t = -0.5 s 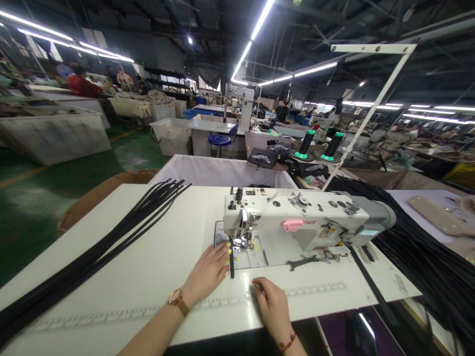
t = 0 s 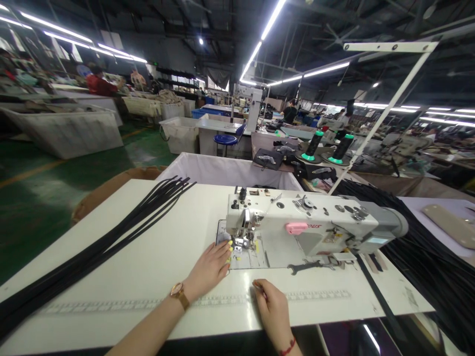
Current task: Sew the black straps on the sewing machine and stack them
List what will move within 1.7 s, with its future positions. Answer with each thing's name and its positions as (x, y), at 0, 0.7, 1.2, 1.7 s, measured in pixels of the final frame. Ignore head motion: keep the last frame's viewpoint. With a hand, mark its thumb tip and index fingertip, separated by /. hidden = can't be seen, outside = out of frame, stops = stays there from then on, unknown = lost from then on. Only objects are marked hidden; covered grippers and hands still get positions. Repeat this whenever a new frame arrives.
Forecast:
left hand: (228, 263)/(234, 251) (226, 254)/(233, 246) (234, 232)/(237, 227) unknown

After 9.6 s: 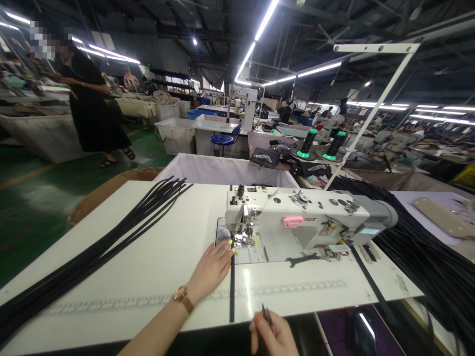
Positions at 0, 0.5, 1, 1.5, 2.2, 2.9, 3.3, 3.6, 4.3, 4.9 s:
black strap: (232, 285) (233, 265) (232, 188) (232, 188) (232, 188) (232, 188) (232, 188) (232, 188) hidden hidden
pink thread snips: (267, 317) (264, 281) (264, 280) (262, 280) (262, 279) (262, 281) (262, 281) (262, 281) (261, 281) (262, 285)
left hand: (229, 261)/(236, 250) (228, 261)/(236, 250) (228, 261)/(235, 251) (229, 259)/(235, 249) (228, 259)/(235, 248) (229, 256)/(231, 242) (228, 256)/(231, 243) (228, 256)/(231, 244) (230, 258)/(232, 245) (223, 239)/(229, 235)
right hand: (255, 311)/(251, 332) (262, 278)/(259, 282) (262, 279)/(259, 283) (261, 278)/(257, 279) (261, 279)/(257, 280) (261, 280)/(257, 281) (261, 281)/(257, 281) (261, 280)/(257, 281) (263, 282)/(258, 283) (263, 286)/(259, 287)

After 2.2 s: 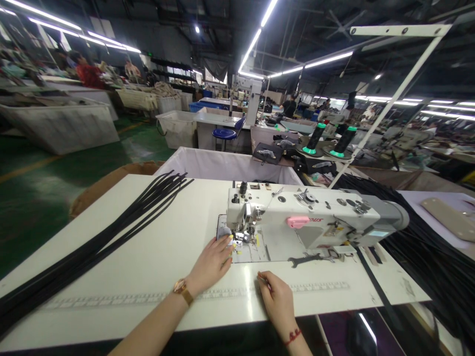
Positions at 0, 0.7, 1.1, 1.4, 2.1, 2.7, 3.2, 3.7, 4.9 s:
black strap: (234, 184) (234, 184) (234, 184) (234, 184) hidden hidden (234, 184) (221, 200) (223, 199)
pink thread snips: (263, 280) (263, 281) (263, 282) (263, 282) (263, 282) (263, 287) (260, 279) (241, 248) (246, 277)
left hand: (229, 258)/(236, 247) (230, 255)/(232, 241) (229, 255)/(232, 242) (229, 255)/(232, 242) (230, 256)/(233, 244) (224, 238)/(230, 233) (232, 235)/(234, 237) (229, 237)/(227, 242) (213, 281)/(219, 279)
right hand: (262, 280)/(258, 280) (263, 281)/(258, 281) (263, 281)/(258, 282) (262, 281)/(258, 281) (264, 283)/(259, 283) (265, 287)/(260, 288) (259, 280)/(257, 277) (245, 251)/(243, 247) (252, 280)/(249, 273)

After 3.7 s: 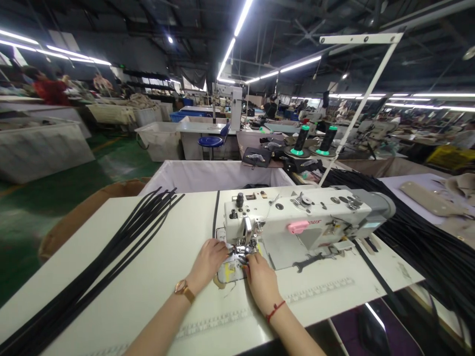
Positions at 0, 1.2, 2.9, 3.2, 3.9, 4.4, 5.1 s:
pink thread snips: (244, 263) (256, 295) hidden hidden (251, 274) (260, 281) (260, 281)
metal bobbin with black thread: hidden hidden hidden hidden outside outside (279, 354)
small metal bobbin case: hidden hidden hidden hidden outside outside (282, 355)
left hand: (230, 253)/(229, 258) (221, 309)/(227, 304) unknown
right hand: (248, 265)/(246, 260) (260, 296)/(255, 288) unknown

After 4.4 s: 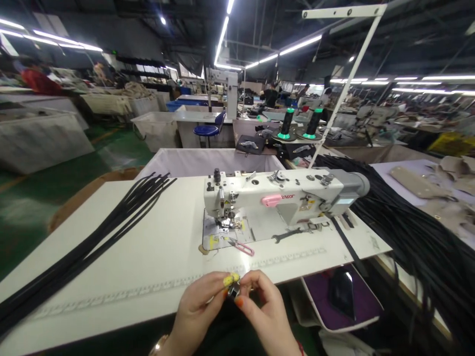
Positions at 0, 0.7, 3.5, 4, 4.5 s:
metal bobbin with black thread: (234, 290) (237, 287) hidden hidden (263, 317)
left hand: (224, 291)/(234, 282) (235, 294)/(240, 278) unknown
right hand: (238, 297)/(241, 287) (249, 287)/(244, 281) outside unknown

